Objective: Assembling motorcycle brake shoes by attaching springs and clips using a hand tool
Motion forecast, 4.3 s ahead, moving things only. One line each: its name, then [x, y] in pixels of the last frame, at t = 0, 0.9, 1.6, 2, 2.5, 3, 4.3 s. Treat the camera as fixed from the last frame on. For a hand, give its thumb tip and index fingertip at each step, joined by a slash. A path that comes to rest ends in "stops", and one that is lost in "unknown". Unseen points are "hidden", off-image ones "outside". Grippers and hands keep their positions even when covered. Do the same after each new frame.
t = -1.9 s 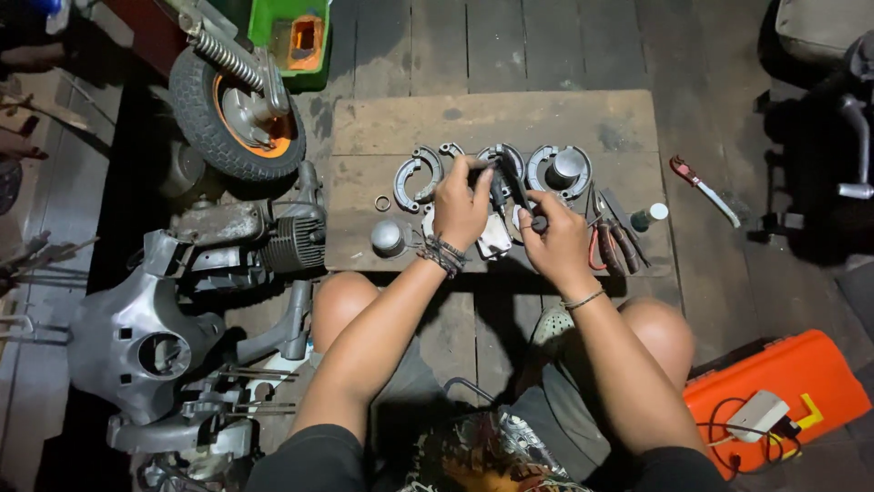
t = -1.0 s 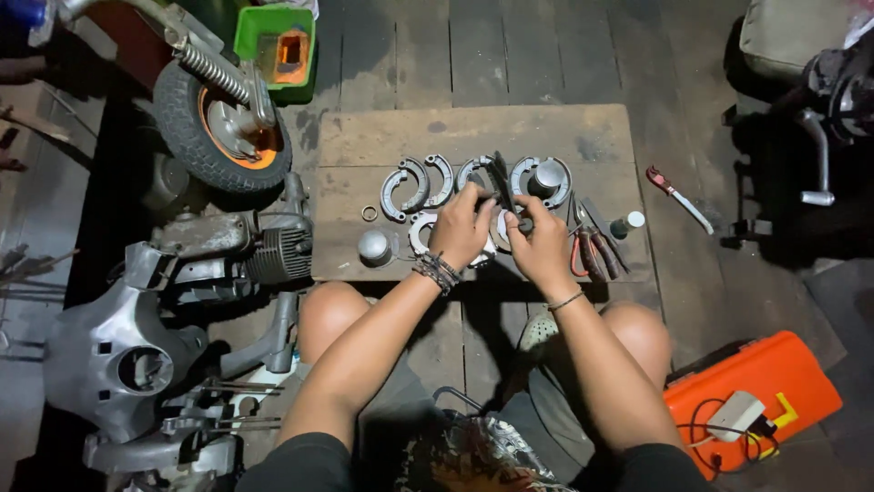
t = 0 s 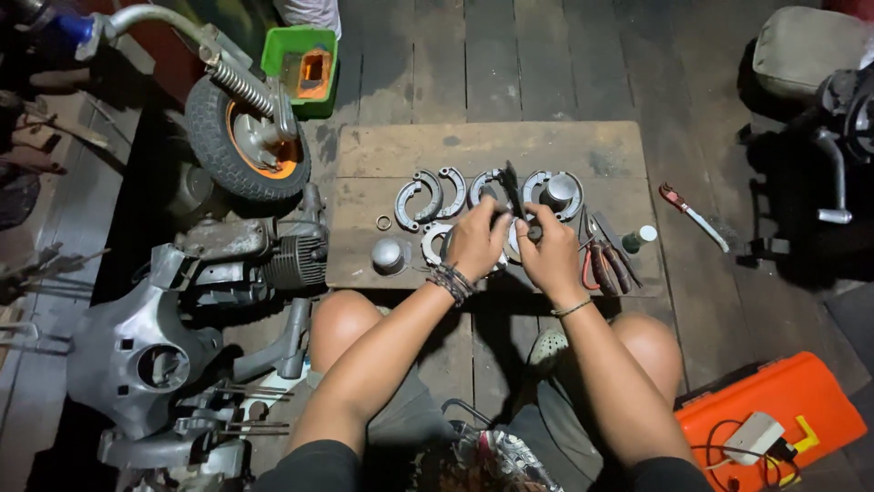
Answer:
dark metal shaft with gear: [518, 202] [514, 221] [518, 207] [516, 203] [512, 201] [504, 202] [515, 201]
small dark piece of sandpaper: [497, 208] [491, 229] [497, 211] [480, 197] [474, 201] [478, 201] [492, 207]
left hand: [507, 217]/[503, 213] [497, 228]/[494, 225] [501, 219]/[498, 217] [490, 195]/[484, 193] [482, 199]/[478, 197] [484, 198]/[480, 195] [498, 209]/[495, 205]
right hand: [522, 223]/[524, 207] [520, 242]/[521, 227] [524, 231]/[526, 214] [521, 226]/[523, 211] [515, 222]/[514, 206] [510, 227]/[510, 211] [518, 223]/[518, 208]

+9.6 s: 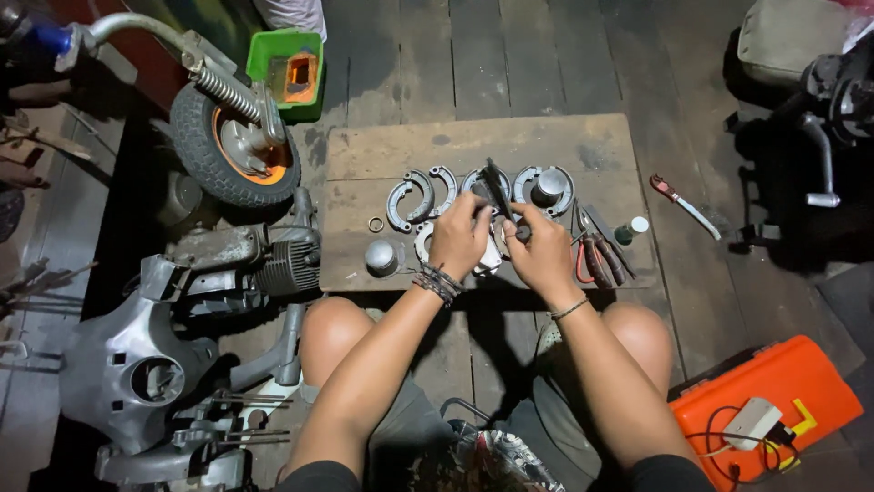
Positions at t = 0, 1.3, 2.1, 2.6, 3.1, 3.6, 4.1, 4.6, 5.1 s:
small dark piece of sandpaper: [482, 205] [438, 190] [461, 200] [469, 205] [477, 209] [466, 204] [460, 201] [461, 203] [476, 213]
left hand: [489, 207]/[485, 205] [449, 181]/[444, 181] [472, 196]/[468, 194] [480, 203]/[476, 198] [487, 209]/[485, 205] [478, 201]/[474, 198] [470, 197]/[469, 195] [473, 199]/[469, 196] [488, 213]/[483, 209]

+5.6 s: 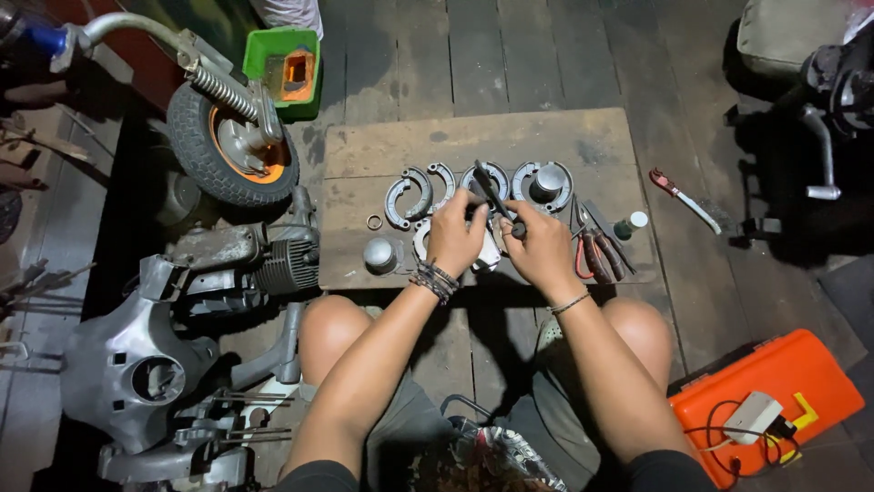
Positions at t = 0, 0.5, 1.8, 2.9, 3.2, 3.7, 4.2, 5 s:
small dark piece of sandpaper: [472, 209] [461, 201] [456, 199] [466, 204] [470, 208] [466, 204] [461, 202] [437, 191]
left hand: [484, 207]/[480, 203] [473, 198]/[469, 195] [467, 196]/[465, 193] [478, 202]/[474, 198] [482, 206]/[478, 202] [476, 201]/[474, 198] [472, 197]/[470, 195] [449, 182]/[445, 181]

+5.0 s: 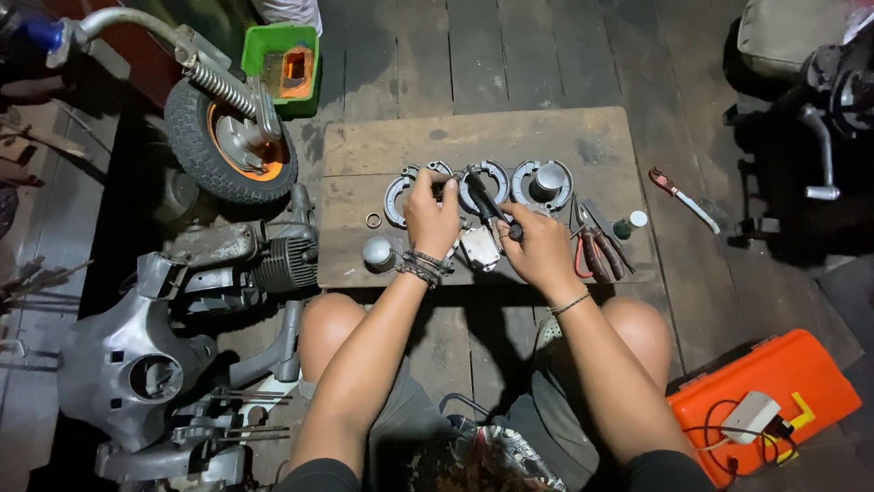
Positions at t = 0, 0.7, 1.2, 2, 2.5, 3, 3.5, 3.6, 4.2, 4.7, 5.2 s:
small dark piece of sandpaper: [438, 190] [459, 201] [460, 201] [464, 207] [430, 194] [444, 199] [441, 200] [458, 208] [438, 199] [438, 200] [444, 204]
left hand: [450, 181]/[446, 180] [472, 196]/[469, 193] [472, 204]/[465, 185] [480, 207]/[467, 174] [446, 184]/[427, 159] [462, 194]/[444, 167] [458, 193]/[435, 167] [475, 205]/[457, 175] [454, 189]/[428, 170] [454, 190]/[429, 170] [459, 194]/[440, 169]

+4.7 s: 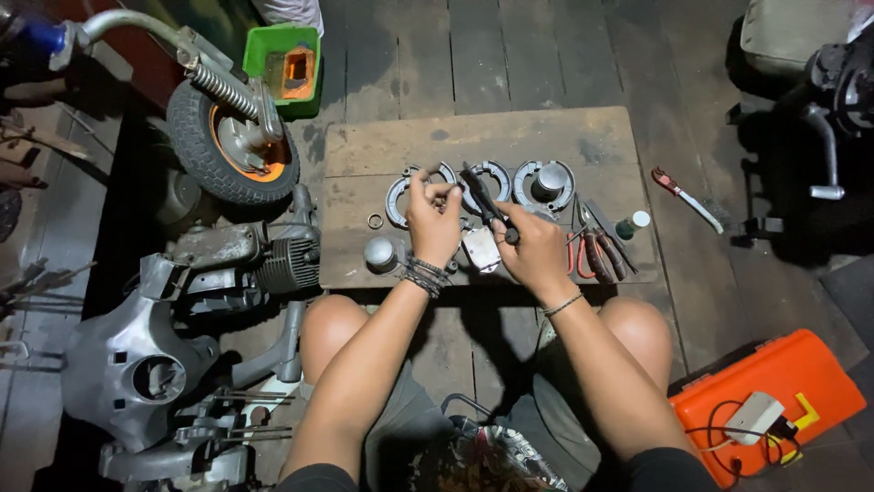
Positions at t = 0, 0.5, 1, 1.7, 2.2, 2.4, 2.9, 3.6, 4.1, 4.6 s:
small dark piece of sandpaper: [440, 201] [446, 204] [458, 208] [452, 208] [457, 207] [465, 211] [461, 209] [439, 197] [438, 197] hidden
left hand: [456, 190]/[430, 171] [460, 195]/[441, 170] [475, 201]/[459, 176] [467, 200]/[450, 175] [472, 201]/[459, 179] [483, 208]/[471, 191] [476, 204]/[468, 191] [450, 188]/[446, 179] [446, 188]/[448, 181] [438, 187]/[445, 182]

